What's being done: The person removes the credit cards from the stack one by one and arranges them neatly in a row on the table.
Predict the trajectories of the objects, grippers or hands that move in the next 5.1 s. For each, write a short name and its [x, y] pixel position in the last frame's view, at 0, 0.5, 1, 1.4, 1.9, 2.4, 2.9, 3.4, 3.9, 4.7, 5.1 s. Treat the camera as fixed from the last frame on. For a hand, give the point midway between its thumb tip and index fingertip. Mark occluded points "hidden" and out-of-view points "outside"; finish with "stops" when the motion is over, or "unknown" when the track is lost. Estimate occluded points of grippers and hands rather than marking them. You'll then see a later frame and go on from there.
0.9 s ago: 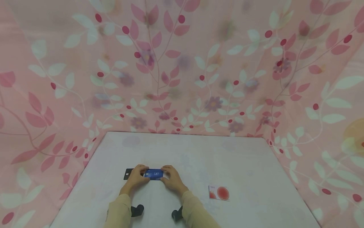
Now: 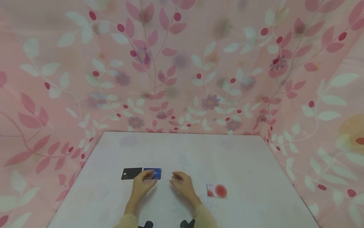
left hand: [153, 177] [171, 187] [183, 192] [194, 193] [204, 191] [210, 190] stops
right hand: [170, 178] [178, 185] [192, 193] [202, 194] [214, 194] [225, 192] [227, 192] [226, 194] stops

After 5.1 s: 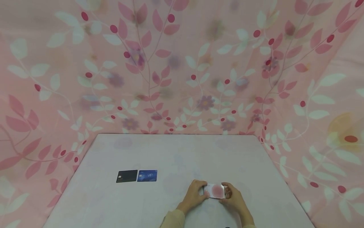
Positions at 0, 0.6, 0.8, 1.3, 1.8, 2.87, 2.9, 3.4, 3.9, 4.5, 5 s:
white card with red circles: [214, 191] [213, 191] [213, 191] [209, 192] [201, 194] [183, 195] [183, 195] [178, 192] [174, 184] [172, 174] [171, 174]
left hand: [207, 191] [206, 192] [205, 192] [200, 193] [192, 194] [174, 195] [174, 195] [169, 192] [165, 185] [164, 177] [163, 176]
right hand: [220, 194] [219, 194] [218, 194] [214, 195] [207, 197] [189, 197] [189, 197] [184, 193] [180, 185] [178, 175] [176, 175]

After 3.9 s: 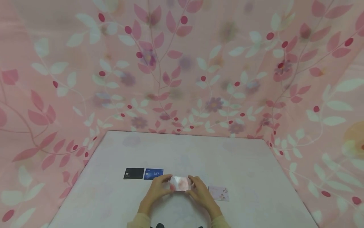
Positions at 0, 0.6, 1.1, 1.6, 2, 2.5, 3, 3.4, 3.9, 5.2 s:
white card with red circles: [180, 184] [179, 174] [178, 174] stops
left hand: [171, 184] [170, 176] stops
right hand: [186, 185] [184, 176] [182, 175] stops

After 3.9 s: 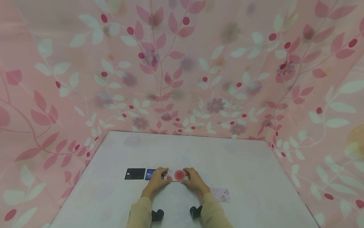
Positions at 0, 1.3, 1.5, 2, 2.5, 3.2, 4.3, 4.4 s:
left hand: [168, 177] [168, 177] [168, 177] [168, 177] [168, 177] [168, 177] [186, 184] [189, 186]
right hand: [181, 177] [182, 177] [181, 177] [182, 177] [181, 178] [185, 178] [200, 190] [201, 192]

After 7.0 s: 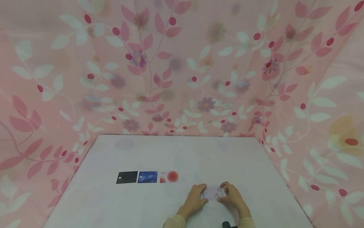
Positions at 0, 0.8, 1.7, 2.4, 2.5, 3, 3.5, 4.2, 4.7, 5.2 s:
lilac floral card: [213, 193] [213, 192] [209, 188] [197, 177] [196, 176] [194, 174] [195, 174] [193, 174] [188, 174] [188, 174]
left hand: [207, 194] [206, 194] [201, 190] [189, 181] [188, 179] [186, 177] [187, 176] [184, 177] [180, 177] [180, 178]
right hand: [219, 195] [218, 195] [214, 191] [204, 180] [202, 179] [199, 177] [201, 176] [197, 176] [194, 175] [194, 177]

